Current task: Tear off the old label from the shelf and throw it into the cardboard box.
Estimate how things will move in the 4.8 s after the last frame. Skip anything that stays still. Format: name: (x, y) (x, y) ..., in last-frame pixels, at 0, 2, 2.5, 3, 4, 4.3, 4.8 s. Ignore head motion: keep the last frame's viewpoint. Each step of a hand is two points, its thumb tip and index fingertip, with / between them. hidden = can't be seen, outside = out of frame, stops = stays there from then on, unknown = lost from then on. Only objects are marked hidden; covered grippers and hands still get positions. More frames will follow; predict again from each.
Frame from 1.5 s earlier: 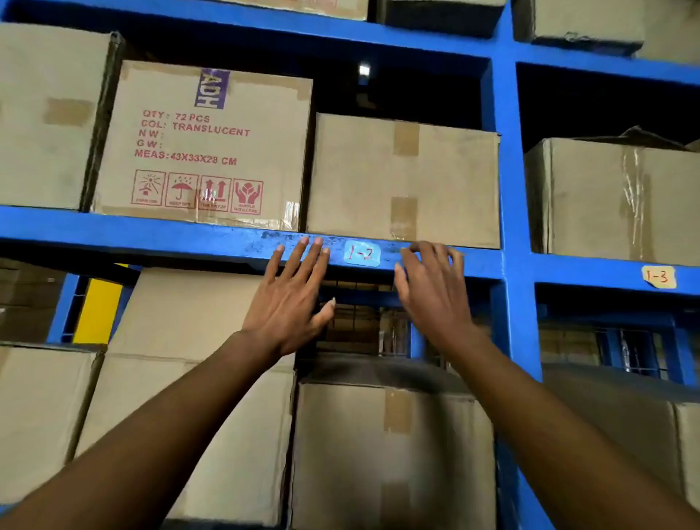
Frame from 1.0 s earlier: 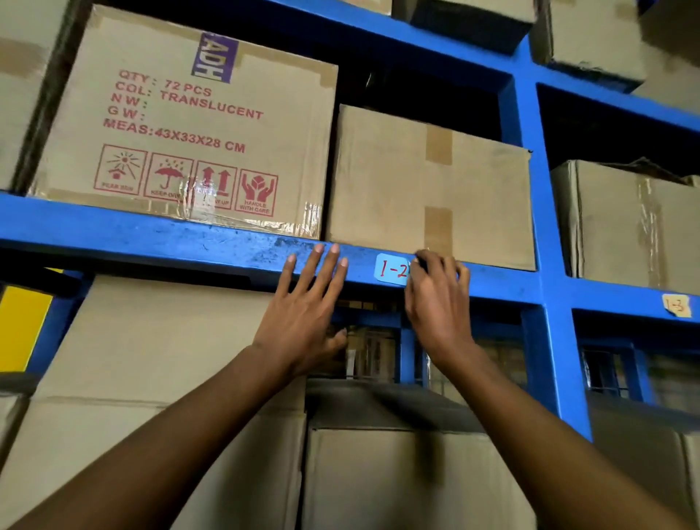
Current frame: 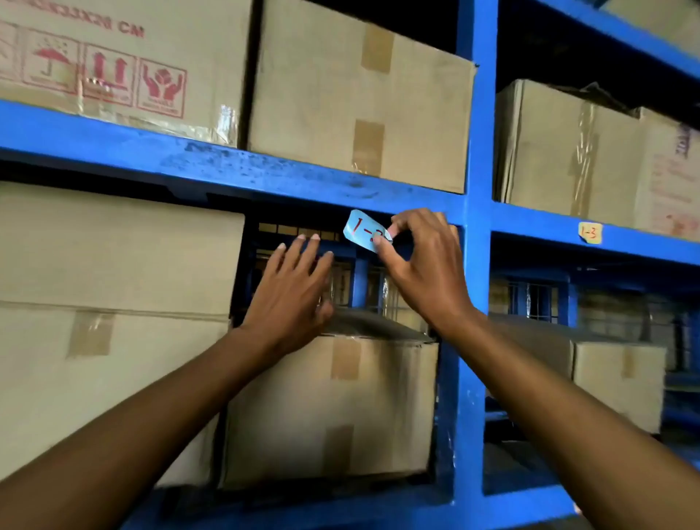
light blue 1-2 label: (366, 231) outside outside stops
right hand: (379, 239)/(391, 237) outside outside outside outside outside outside

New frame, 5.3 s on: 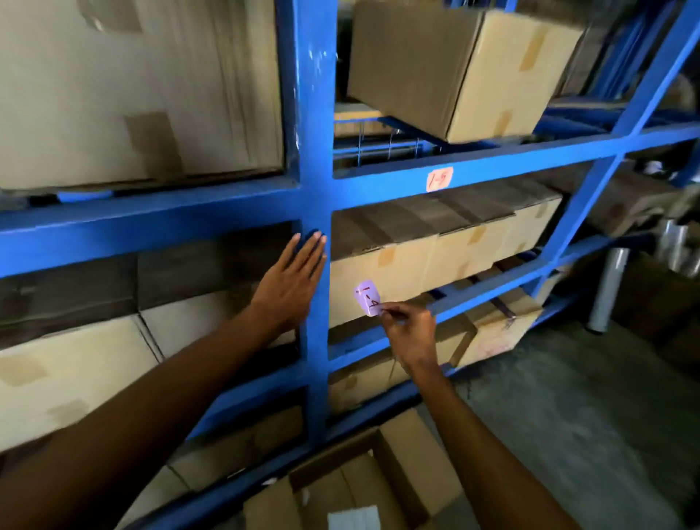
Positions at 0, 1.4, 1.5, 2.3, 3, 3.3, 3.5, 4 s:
pale orange 1-3 label: hidden hidden hidden outside outside outside outside (401, 105)
left hand: (311, 285)/(323, 244) (351, 364)/(355, 324) (364, 333)/(369, 293) outside outside outside outside (336, 181)/(333, 111)
right hand: (383, 315)/(377, 309) (396, 382)/(394, 387) (402, 337)/(399, 340) outside outside outside outside (413, 137)/(401, 125)

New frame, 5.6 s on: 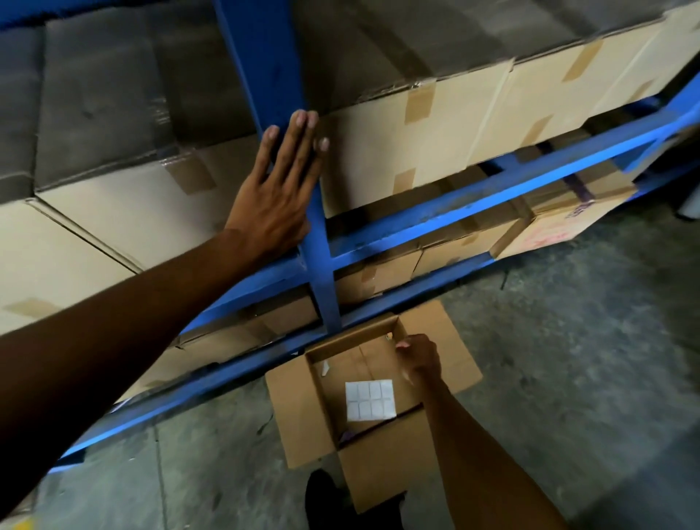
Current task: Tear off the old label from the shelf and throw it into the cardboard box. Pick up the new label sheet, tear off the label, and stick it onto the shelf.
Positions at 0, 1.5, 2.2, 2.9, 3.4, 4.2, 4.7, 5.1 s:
salmon pink 1-5 label: hidden outside (376, 255) (403, 336) (386, 355) (386, 355) (386, 355) hidden
left hand: (305, 208)/(322, 134) (334, 70)/outside (296, 237)/(309, 171) (299, 252)/(312, 186) (444, 396)/(451, 332) outside outside outside
right hand: (401, 342)/(401, 343) outside (381, 269)/(372, 274) (385, 364)/(390, 366) (509, 432)/(522, 404) outside outside outside

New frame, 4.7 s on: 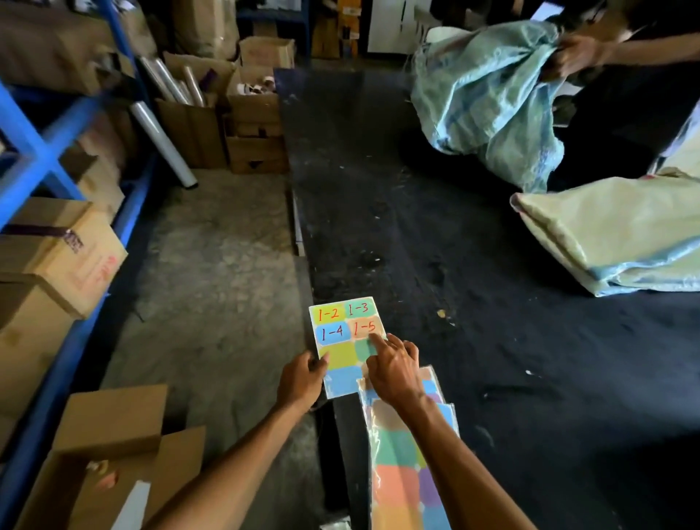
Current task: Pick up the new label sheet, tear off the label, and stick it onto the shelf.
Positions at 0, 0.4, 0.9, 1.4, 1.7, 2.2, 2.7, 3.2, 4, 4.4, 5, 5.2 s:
multicolored label sheet: (349, 346) (262, 305) outside hidden hidden hidden hidden hidden hidden hidden hidden hidden
lime green 1-2 label: (328, 314) (240, 263) outside hidden hidden hidden hidden hidden hidden hidden hidden hidden
blue 1-4 label: (332, 333) (245, 292) outside hidden hidden hidden hidden hidden hidden hidden hidden hidden
teal 1-3 label: (359, 308) (277, 263) outside hidden hidden hidden hidden hidden hidden hidden hidden hidden
left hand: (328, 353)/(320, 371) (235, 323)/(229, 342) outside unknown
right hand: (373, 352)/(372, 329) (296, 304)/(296, 293) outside unknown

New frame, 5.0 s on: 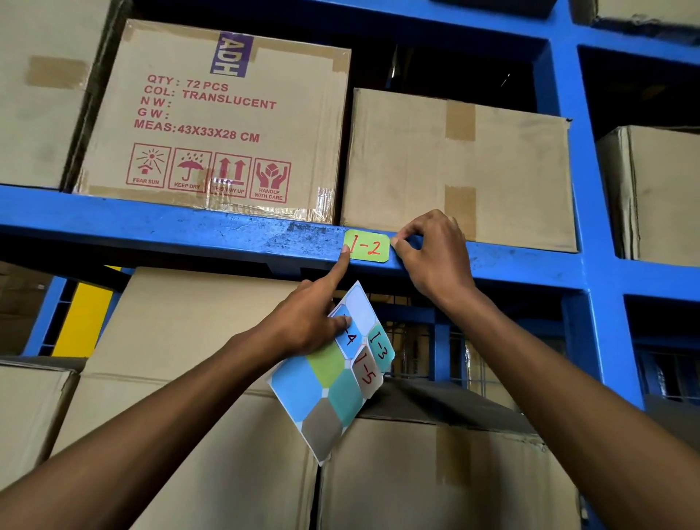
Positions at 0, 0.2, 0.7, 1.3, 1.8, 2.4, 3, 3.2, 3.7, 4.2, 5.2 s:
multicolored label sheet: (334, 369) (331, 369) (334, 373) (359, 369) (412, 413) outside outside outside outside outside outside
blue 1-4 label: (346, 331) (344, 332) (345, 333) (358, 334) (385, 369) outside outside outside outside outside outside
teal 1-3 label: (381, 346) (378, 347) (380, 348) (408, 331) (434, 340) (393, 477) outside outside outside outside outside
left hand: (354, 314)/(346, 237) (352, 317)/(345, 238) (351, 317)/(344, 238) (354, 317)/(348, 266) (376, 358)/(369, 315) outside/(324, 459) outside outside outside outside outside
right hand: (399, 235)/(401, 237) (391, 253)/(362, 220) (419, 280)/(387, 230) (425, 282)/(408, 254) (418, 394)/(416, 371) outside/(359, 474) outside outside outside outside outside

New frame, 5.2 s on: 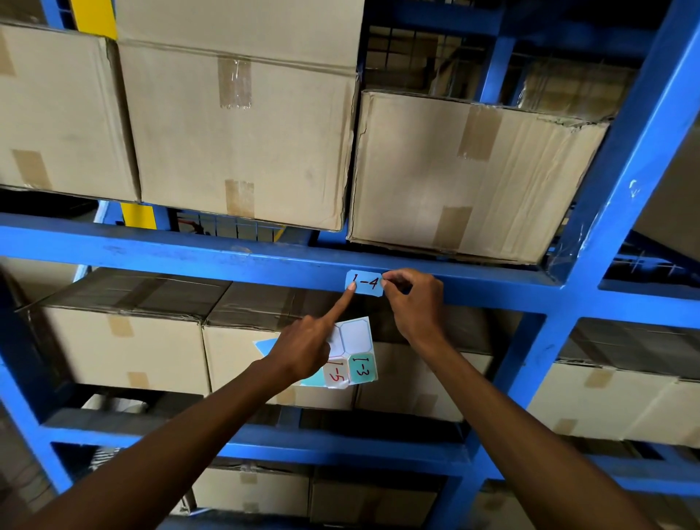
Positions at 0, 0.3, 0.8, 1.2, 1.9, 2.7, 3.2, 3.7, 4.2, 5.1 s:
multicolored label sheet: (331, 354) (331, 355) (328, 353) (327, 345) (319, 350) (399, 365) (619, 336) outside outside outside
teal 1-3 label: (362, 367) (362, 368) (359, 366) (358, 359) (340, 366) (445, 342) (667, 284) outside outside outside
left hand: (335, 340)/(346, 280) (335, 341)/(346, 281) (331, 339)/(342, 279) (332, 328)/(344, 269) (322, 338)/(342, 285) (375, 351)/(372, 298) (584, 304)/(566, 259) outside outside outside
right hand: (384, 280)/(386, 272) (383, 281)/(386, 272) (389, 278)/(393, 276) (380, 279)/(389, 275) (386, 294)/(394, 290) (474, 291)/(466, 306) (682, 327)/(699, 288) outside outside outside

